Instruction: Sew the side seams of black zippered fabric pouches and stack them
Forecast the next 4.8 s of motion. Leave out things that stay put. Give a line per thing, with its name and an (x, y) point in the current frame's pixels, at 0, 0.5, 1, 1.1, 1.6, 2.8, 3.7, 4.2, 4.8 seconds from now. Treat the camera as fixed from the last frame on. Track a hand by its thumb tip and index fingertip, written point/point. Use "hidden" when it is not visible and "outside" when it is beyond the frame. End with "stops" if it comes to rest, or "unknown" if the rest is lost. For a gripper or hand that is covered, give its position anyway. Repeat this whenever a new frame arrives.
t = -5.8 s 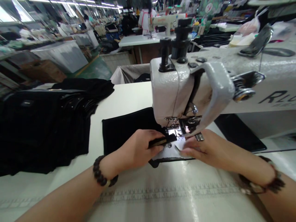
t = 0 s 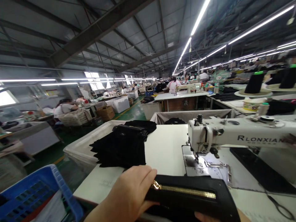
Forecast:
black zippered fabric pouch: (187, 200) (189, 193) (191, 187) (188, 196) (189, 199) (186, 203) (168, 185) (175, 180) (184, 178)

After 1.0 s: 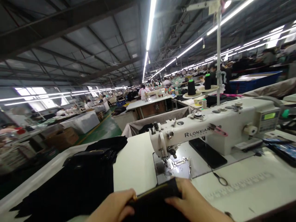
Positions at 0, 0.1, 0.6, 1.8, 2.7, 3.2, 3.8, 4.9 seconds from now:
black zippered fabric pouch: (156, 205) (155, 217) outside outside (131, 218) (147, 199) (156, 191) (156, 190)
left hand: (135, 207)/(137, 206) (141, 209)/(145, 194) (155, 185)/(158, 180) (154, 179)/(153, 186) (146, 182)/(142, 191) (156, 161)/(156, 164) (162, 158)/(165, 156) unknown
right hand: (168, 199)/(163, 199) (162, 195)/(158, 197) (164, 195)/(170, 207) (165, 192)/(173, 198) (154, 217)/(155, 216) (167, 177)/(166, 181) (174, 178)/(173, 182) (172, 179)/(171, 182)

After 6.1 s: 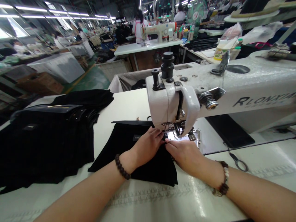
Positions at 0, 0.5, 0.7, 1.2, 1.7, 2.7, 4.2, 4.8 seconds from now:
metal swing-away seam guide: (198, 139) (197, 150) (198, 149) (176, 136) (183, 138) stops
left hand: (164, 141)/(164, 137) (169, 181)/(164, 148) (166, 192)/(168, 159) (146, 145)/(152, 151) (151, 143)/(145, 157) (163, 161)/(169, 153) (163, 171)/(168, 170) (166, 172)/(168, 176)
right hand: (172, 149)/(166, 149) (200, 161)/(195, 153) (197, 158)/(197, 153) (177, 155)/(178, 150) (177, 191)/(173, 178) (185, 203)/(176, 184) (178, 180)/(173, 181) (172, 177)/(172, 187)

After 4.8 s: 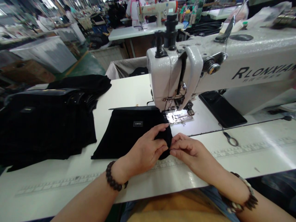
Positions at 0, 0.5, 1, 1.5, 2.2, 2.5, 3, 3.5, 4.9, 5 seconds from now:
black zippered fabric pouch: (135, 133) (137, 136) (138, 135) (138, 134) (137, 132) (137, 132) (138, 133) (137, 133) (135, 120) (135, 117)
left hand: (165, 146)/(166, 150) (174, 157)/(170, 153) (170, 154)/(172, 153) (159, 146)/(164, 138) (163, 157)/(173, 152) (168, 159)/(174, 154) (169, 161)/(174, 156) (169, 162)/(174, 156) (163, 143)/(168, 140) (162, 139)/(167, 137)
right hand: (171, 150)/(171, 157) (182, 162)/(178, 159) (187, 162)/(176, 156) (178, 162)/(173, 164) (184, 166)/(178, 168) (182, 167)/(177, 168) (186, 165)/(180, 165) (184, 165)/(176, 160) (183, 150)/(171, 143) (181, 146)/(170, 139)

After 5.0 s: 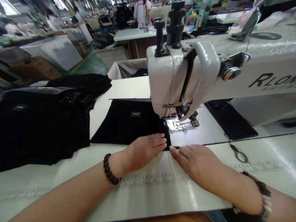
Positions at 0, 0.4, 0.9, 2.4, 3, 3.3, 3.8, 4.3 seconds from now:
black zippered fabric pouch: (132, 122) (131, 114) (131, 109) (141, 182) (149, 191) (148, 189) (147, 198) (148, 195)
left hand: (161, 149)/(167, 146) (159, 136)/(164, 134) (159, 124)/(161, 125) (166, 156)/(164, 135) outside/(185, 205) outside outside outside
right hand: (181, 158)/(169, 148) (175, 142)/(169, 136) (173, 139)/(168, 134) (178, 143)/(167, 136) outside outside outside outside

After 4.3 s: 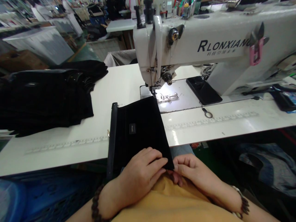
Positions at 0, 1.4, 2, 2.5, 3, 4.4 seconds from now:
black zippered fabric pouch: (139, 134) (137, 129) (135, 109) (134, 95) (133, 86) (129, 123)
left hand: (163, 167)/(168, 163) (161, 159)/(163, 158) (153, 128)/(157, 130) (151, 114)/(151, 117) (149, 102)/(151, 104) (153, 136)/(157, 128)
right hand: (171, 166)/(175, 177) (177, 153)/(171, 159) (163, 131)/(162, 136) (158, 113)/(160, 118) (158, 106)/(156, 106) (162, 107)/(154, 106)

